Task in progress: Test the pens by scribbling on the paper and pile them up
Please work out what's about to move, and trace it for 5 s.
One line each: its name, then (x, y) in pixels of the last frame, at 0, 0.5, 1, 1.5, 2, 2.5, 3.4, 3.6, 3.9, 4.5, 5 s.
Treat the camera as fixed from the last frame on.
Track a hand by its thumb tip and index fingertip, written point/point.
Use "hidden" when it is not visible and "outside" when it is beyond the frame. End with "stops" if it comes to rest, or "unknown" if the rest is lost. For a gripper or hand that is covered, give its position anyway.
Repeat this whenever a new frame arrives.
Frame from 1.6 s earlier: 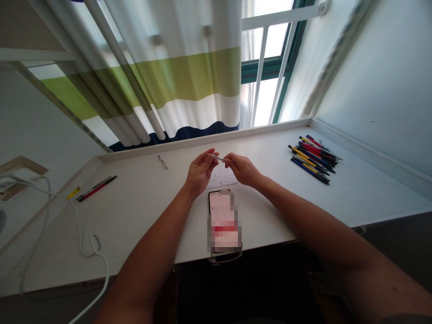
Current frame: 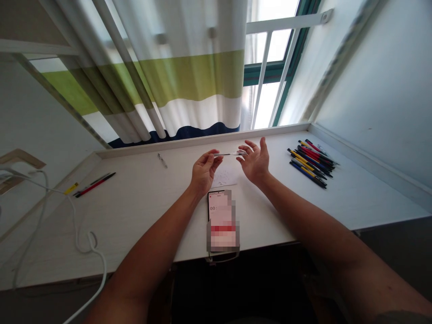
white and grey pen: (229, 154) (242, 157) (243, 162) (244, 154) (249, 158) (249, 161) (300, 168) (301, 178) stops
red pen barrel: (95, 185) (95, 185) (95, 185) (95, 185) (95, 185) (95, 185) (95, 185) (95, 185) (95, 185) (100, 186) (174, 161)
left hand: (215, 153)/(215, 152) (216, 171)/(218, 164) (216, 174)/(219, 169) (216, 173)/(218, 168) (214, 173)/(217, 168) (245, 163)/(248, 162) (294, 164)/(302, 160) (230, 165)/(233, 164) (96, 203)/(102, 194) (96, 194)/(102, 189) (166, 152)/(169, 153)
right hand: (260, 137)/(238, 142) (233, 155)/(233, 159) (232, 165)/(232, 172) (235, 158)/(238, 163) (242, 155)/(244, 142) (257, 158)/(262, 159) (310, 172)/(305, 170) (237, 168)/(232, 169) (131, 191)/(130, 193) (113, 182)/(111, 183) (167, 151)/(168, 154)

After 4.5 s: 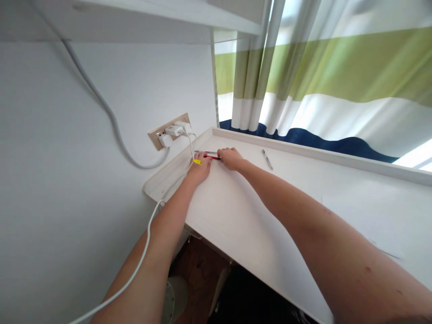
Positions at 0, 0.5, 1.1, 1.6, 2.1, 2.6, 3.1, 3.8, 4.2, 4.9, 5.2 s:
red pen barrel: (212, 157) (328, 180) (427, 234) (413, 228) (399, 216) (424, 215) (426, 215) (406, 215) (395, 216) (393, 222) (386, 220)
black pen grip section: hidden hidden hidden hidden hidden hidden (366, 198) (347, 193) (323, 194) (322, 196) (328, 197)
left hand: (208, 163)/(212, 160) (334, 168)/(322, 166) outside/(430, 214) outside/(412, 206) (416, 195)/(389, 194) (428, 219)/(398, 209) (389, 207)/(372, 200) (366, 204)/(361, 195) (338, 205)/(335, 199) (299, 154)/(309, 162) (362, 206)/(363, 202)
right hand: (222, 159)/(218, 158) (335, 167)/(323, 167) outside/(411, 242) (428, 240)/(402, 229) outside/(414, 231) outside outside outside/(430, 221) (413, 227)/(423, 228) outside (403, 225)/(400, 225)

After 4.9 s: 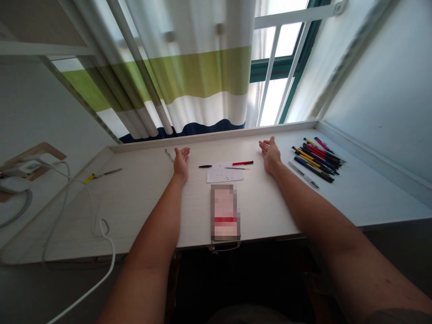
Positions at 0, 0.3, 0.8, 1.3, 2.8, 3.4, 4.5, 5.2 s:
red pen barrel: (243, 163) (240, 164) (239, 164) (242, 163) (239, 165) (239, 164) (235, 159) (231, 157)
black pen grip section: (205, 167) (209, 165) (206, 165) (206, 167) hidden hidden (215, 159) (210, 164)
left hand: (174, 145)/(188, 148) (219, 162)/(220, 160) (216, 159)/(217, 159) (170, 147)/(186, 147) (222, 168)/(223, 170) (217, 160)/(221, 159) (222, 158)/(226, 155) (228, 155)/(227, 151)
right hand: (272, 135)/(261, 141) (235, 163)/(237, 164) (237, 159)/(238, 161) (285, 134)/(272, 138) (234, 167)/(234, 170) (236, 158)/(233, 160) (237, 159)/(235, 161) (230, 157)/(230, 158)

